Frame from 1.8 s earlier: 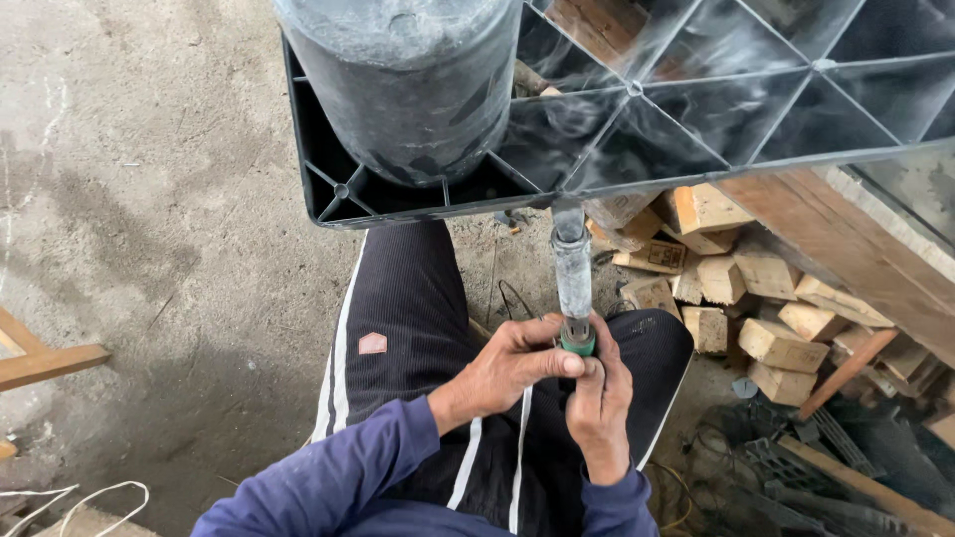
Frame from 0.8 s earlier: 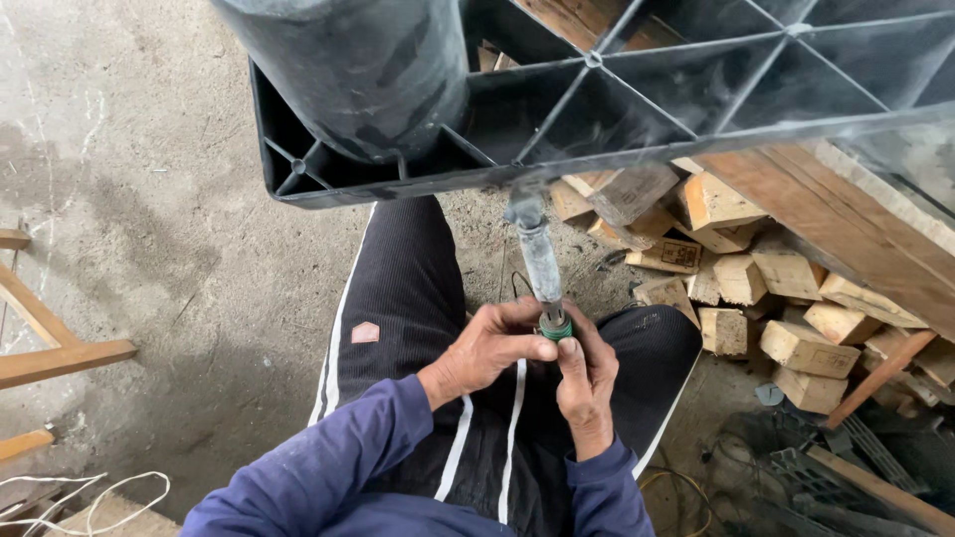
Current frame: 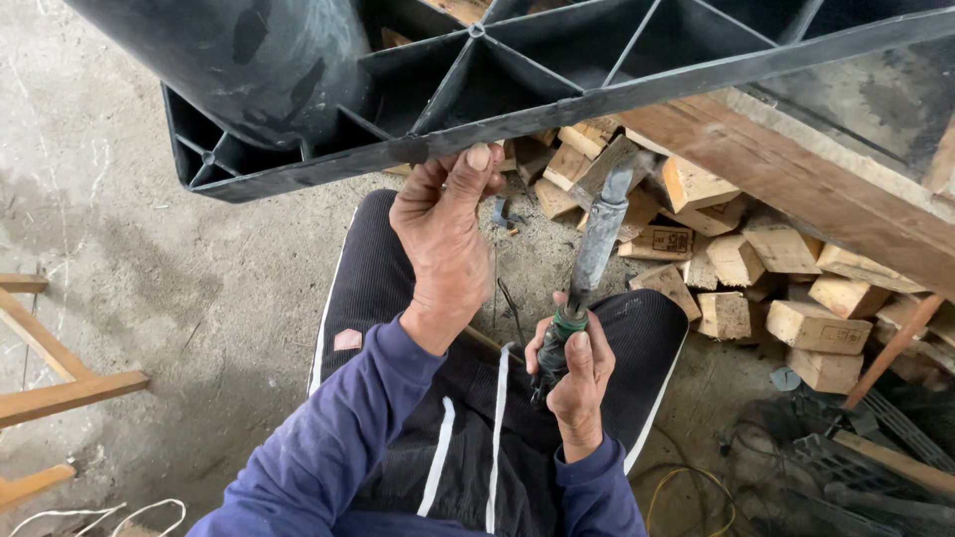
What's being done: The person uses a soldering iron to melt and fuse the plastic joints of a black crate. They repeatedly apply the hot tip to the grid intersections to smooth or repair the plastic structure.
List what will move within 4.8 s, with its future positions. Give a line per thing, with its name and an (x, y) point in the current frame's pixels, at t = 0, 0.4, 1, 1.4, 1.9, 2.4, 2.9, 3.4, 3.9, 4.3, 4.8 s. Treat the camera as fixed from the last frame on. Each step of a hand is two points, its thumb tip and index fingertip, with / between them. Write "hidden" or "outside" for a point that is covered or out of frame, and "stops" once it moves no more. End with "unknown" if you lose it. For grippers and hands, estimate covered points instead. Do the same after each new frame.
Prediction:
soldering iron with green handle: (586, 276) (593, 275) (580, 290) (530, 309) (499, 312) (496, 317) (474, 328) (472, 334) stops
left hand: (480, 157)/(477, 150) (502, 153)/(494, 137) (555, 203)/(542, 174) (534, 113)/(525, 101) (524, 123)/(522, 105) (520, 134)/(517, 118) (529, 118)/(509, 110) (524, 116)/(506, 111) (535, 115)/(513, 115) (547, 119)/(526, 118) (544, 119)/(526, 116)
right hand: (582, 333)/(556, 298) (584, 331)/(561, 296) (536, 352)/(555, 320) (511, 393)/(505, 350) (491, 395)/(492, 350) (483, 398)/(491, 351) (452, 422)/(472, 365) stops

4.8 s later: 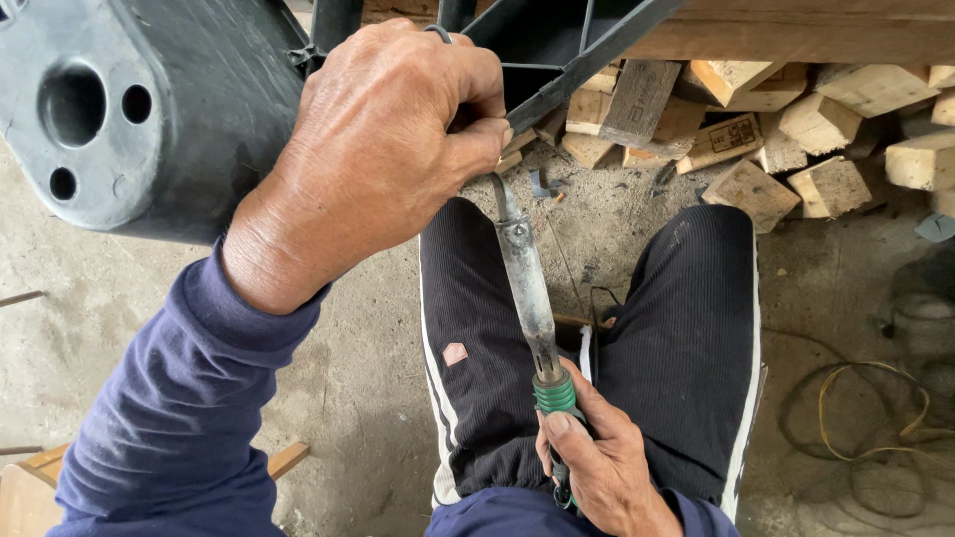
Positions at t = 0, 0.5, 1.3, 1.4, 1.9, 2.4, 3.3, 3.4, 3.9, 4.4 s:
soldering iron with green handle: (539, 328) (537, 327) (534, 330) (534, 330) (533, 329) (532, 328) (647, 273) (666, 248) (680, 176) (690, 173)
left hand: (493, 120)/(476, 124) (496, 120)/(484, 123) (491, 118)/(475, 123) (490, 119)/(473, 124) (485, 119)/(471, 121) (492, 118)/(478, 120) (373, 212)/(394, 151) (389, 222)/(398, 167) (417, 220)/(421, 170) (419, 213)/(427, 165)
right hand: (552, 418)/(545, 359) (550, 418)/(541, 360) (553, 416)/(539, 362) (551, 414)/(540, 361) (547, 414)/(537, 359) (549, 414)/(539, 357) (701, 337)/(707, 269) (733, 310)/(740, 223) (779, 220)/(755, 130) (801, 218)/(772, 128)

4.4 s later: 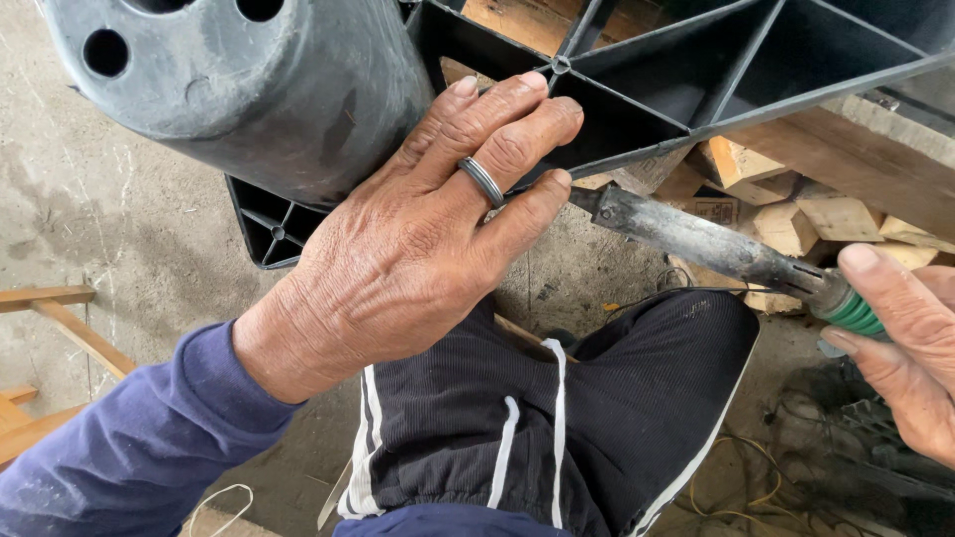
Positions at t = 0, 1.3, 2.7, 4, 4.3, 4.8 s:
soldering iron with green handle: (749, 261) (777, 245) (696, 363) (688, 378) (704, 365) (786, 333)
left hand: (527, 228)/(555, 179) (512, 242)/(549, 187) (455, 237)/(430, 221) (461, 257)/(445, 250) (463, 255)/(443, 245) (555, 284)/(539, 237)
right hand: (836, 341)/(851, 253) (852, 330)/(872, 249) (762, 472)/(759, 405) (795, 516)/(788, 424) (798, 503)/(809, 420) (869, 474)/(880, 398)

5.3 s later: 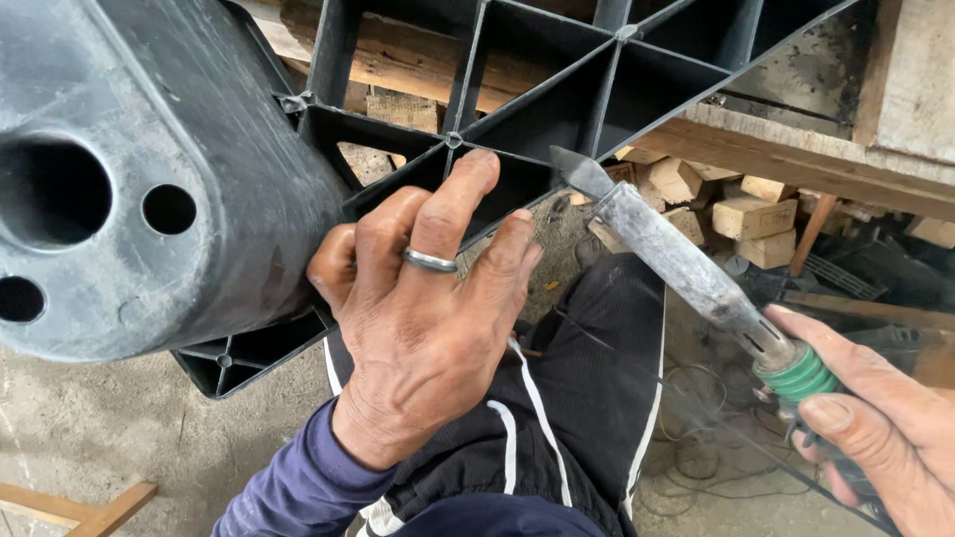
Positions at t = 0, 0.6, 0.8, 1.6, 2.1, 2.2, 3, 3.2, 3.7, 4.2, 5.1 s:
soldering iron with green handle: (718, 298) (722, 292) (719, 294) (630, 355) (650, 345) (667, 336) (680, 329) (690, 324) (681, 334) (691, 320) (618, 363)
left hand: (534, 245)/(528, 212) (532, 260)/(526, 218) (498, 280)/(511, 238) (407, 322)/(403, 301) (416, 320)/(397, 308) (434, 324)/(408, 309) (519, 246)/(511, 235) (516, 237)/(512, 224) (513, 238)/(510, 220) (474, 280)/(475, 255) (400, 312)/(394, 305)
right hand: (806, 391)/(797, 326) (819, 401)/(812, 327) (811, 396)/(796, 327) (712, 453)/(700, 376) (739, 453)/(729, 370) (745, 444)/(744, 372) (755, 429)/(757, 366) (763, 431)/(774, 370) (771, 438)/(770, 372) (768, 421)/(762, 364) (701, 456)/(694, 386)

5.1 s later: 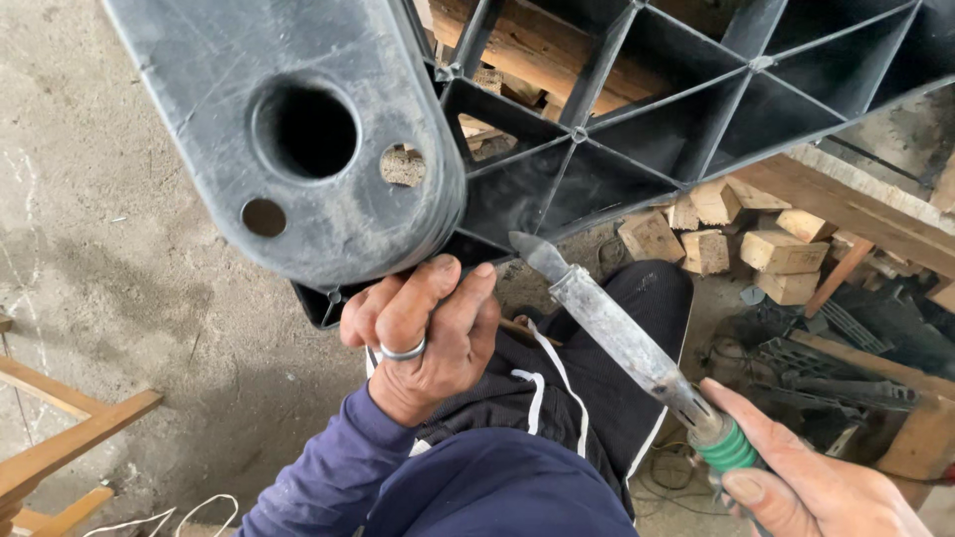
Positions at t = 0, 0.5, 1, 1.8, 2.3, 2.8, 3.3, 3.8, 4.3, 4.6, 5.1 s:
soldering iron with green handle: (652, 368) (603, 336) (567, 288) (548, 265) (551, 265) (551, 269) (541, 270) (558, 271) (548, 273) (541, 270) (549, 281)
left hand: (479, 279)/(485, 270) (476, 348)/(464, 334) (582, 353)/(570, 309) (567, 311)/(559, 266) (568, 310)/(560, 265) (571, 316)/(567, 272) (567, 315)/(563, 275) (576, 318)/(565, 274) (573, 321)/(567, 273) (568, 318)/(564, 273) (574, 323)/(570, 283)
right hand: (726, 470)/(724, 403) (586, 397)/(590, 351) (550, 337)/(554, 310) (545, 314)/(551, 269) (542, 309)/(552, 270) (540, 315)/(553, 272) (537, 315)/(548, 275) (549, 320)/(556, 278) (543, 322)/(553, 278) (541, 321)/(549, 276) (549, 327)/(557, 281)

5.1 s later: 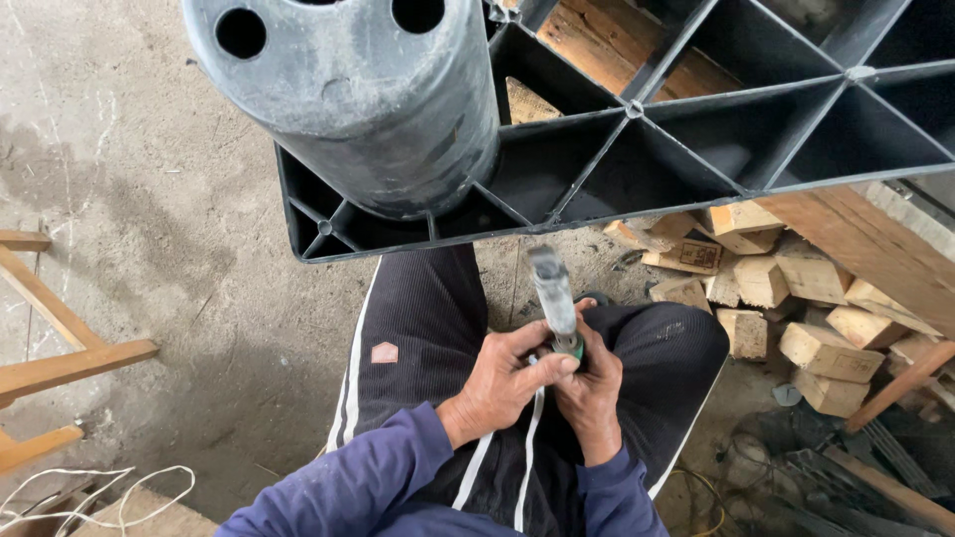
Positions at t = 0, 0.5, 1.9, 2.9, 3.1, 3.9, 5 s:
soldering iron with green handle: (560, 310) (564, 299) (624, 329) (637, 311) (636, 309) (631, 313) (647, 314)
left hand: (573, 359)/(580, 318) (571, 352)/(578, 306) (578, 246)/(532, 217) (542, 481)/(540, 474) (612, 486)/(598, 472) (590, 308)/(535, 209) (548, 205)/(550, 206)
right hand: (547, 360)/(568, 315) (545, 347)/(566, 312) (573, 364)/(586, 332) (586, 355)/(595, 329) (587, 357)/(597, 333) (578, 360)/(588, 330) (595, 361)/(597, 330)

